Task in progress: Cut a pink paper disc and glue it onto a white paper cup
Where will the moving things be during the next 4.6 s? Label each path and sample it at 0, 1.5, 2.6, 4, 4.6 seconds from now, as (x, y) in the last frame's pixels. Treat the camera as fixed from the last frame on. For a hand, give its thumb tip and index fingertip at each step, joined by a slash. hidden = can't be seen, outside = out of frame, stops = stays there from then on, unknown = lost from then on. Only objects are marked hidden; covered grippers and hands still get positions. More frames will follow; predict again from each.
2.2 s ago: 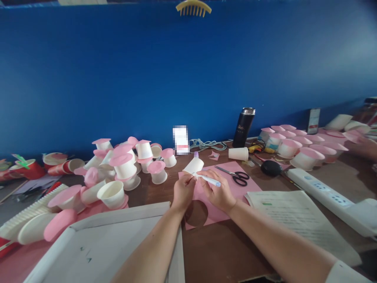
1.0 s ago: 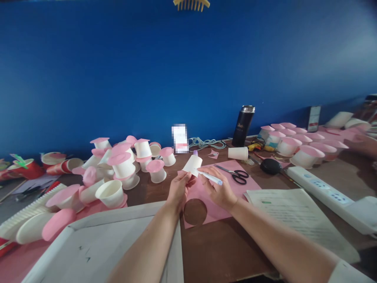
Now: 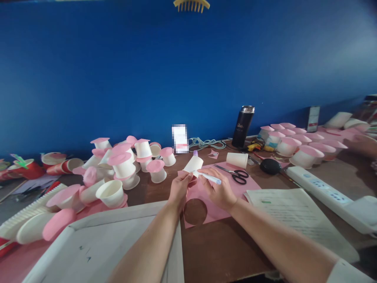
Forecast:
white paper cup: (194, 165) (194, 165) (203, 169) (195, 166) (199, 167)
white and lavender glue pen: (209, 178) (211, 176) (218, 167) (214, 176) (213, 178)
left hand: (194, 173)/(194, 176) (189, 173)/(190, 174) (193, 174)/(194, 176) (198, 177)/(198, 183) (198, 178)/(201, 183)
right hand: (202, 178)/(197, 172) (203, 177)/(198, 172) (209, 163)/(208, 161) (205, 174)/(200, 172) (204, 175)/(199, 173)

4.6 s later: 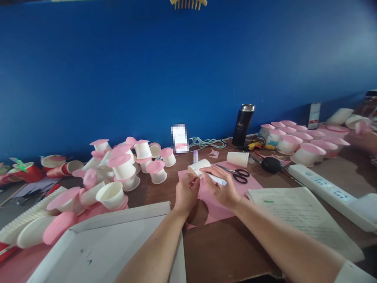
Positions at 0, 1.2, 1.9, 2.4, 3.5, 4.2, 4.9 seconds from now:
left hand: (199, 179)/(202, 183) (196, 176)/(198, 181) (195, 176)/(198, 178) (195, 176)/(198, 179) (196, 177)/(198, 174) stops

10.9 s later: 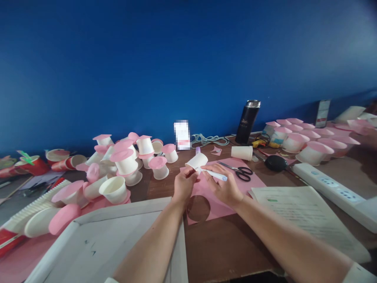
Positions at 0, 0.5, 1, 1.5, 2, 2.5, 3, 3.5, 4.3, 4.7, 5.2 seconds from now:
white and lavender glue pen: (214, 175) (217, 175) (215, 175) (221, 173) (217, 175) (215, 178) (217, 176) (218, 174) (216, 177) (215, 177) (223, 166)
left hand: (200, 172)/(201, 168) (201, 173)/(202, 169) (201, 173)/(202, 169) (200, 170)/(198, 167) (201, 172)/(199, 167) (201, 172)/(201, 167) (199, 175)/(202, 173) (200, 175)/(202, 175) (202, 176)/(206, 175) stops
right hand: (206, 174)/(202, 170) (207, 174)/(202, 170) (206, 174)/(202, 170) (211, 169)/(207, 163) (207, 173)/(203, 169) (205, 176)/(201, 172) (206, 174)/(202, 170) (208, 172)/(203, 168) (207, 174)/(202, 169) (206, 176)/(201, 169) (212, 161)/(212, 159)

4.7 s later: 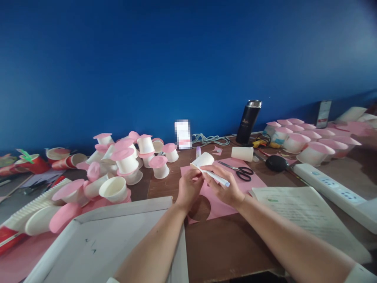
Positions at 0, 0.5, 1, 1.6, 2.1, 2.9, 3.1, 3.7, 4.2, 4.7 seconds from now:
white and lavender glue pen: (216, 177) (224, 166) (225, 165) (227, 168) (220, 177) (218, 176) (218, 180) (223, 175) (219, 176) (225, 174)
left hand: (204, 175)/(206, 176) (204, 176)/(207, 175) (201, 168)/(204, 168) (191, 167)/(190, 168) (193, 169)/(192, 170) stops
right hand: (207, 175)/(202, 169) (213, 160)/(213, 158) (214, 161)/(215, 155) (218, 164)/(215, 154) (207, 175)/(201, 171) (208, 174)/(202, 171) (207, 175)/(202, 172) (209, 171)/(205, 170) (208, 174)/(204, 173) (214, 168)/(208, 162)

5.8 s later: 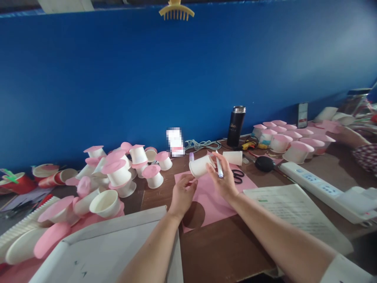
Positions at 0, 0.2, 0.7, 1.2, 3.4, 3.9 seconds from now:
white paper cup: (201, 166) (196, 165) (184, 162) (175, 159) (182, 162) (182, 162)
white and lavender glue pen: (219, 167) (219, 166) (215, 168) (212, 170) (229, 156) (222, 159)
left hand: (196, 182)/(199, 178) (190, 176)/(191, 173) (180, 173)/(179, 173) (173, 170)/(172, 170) (199, 173)/(197, 170) (195, 176)/(195, 174)
right hand: (208, 165)/(212, 155) (208, 165)/(212, 154) (206, 167)/(207, 158) (206, 172)/(204, 162) (225, 152)/(217, 154) (216, 158)/(215, 167)

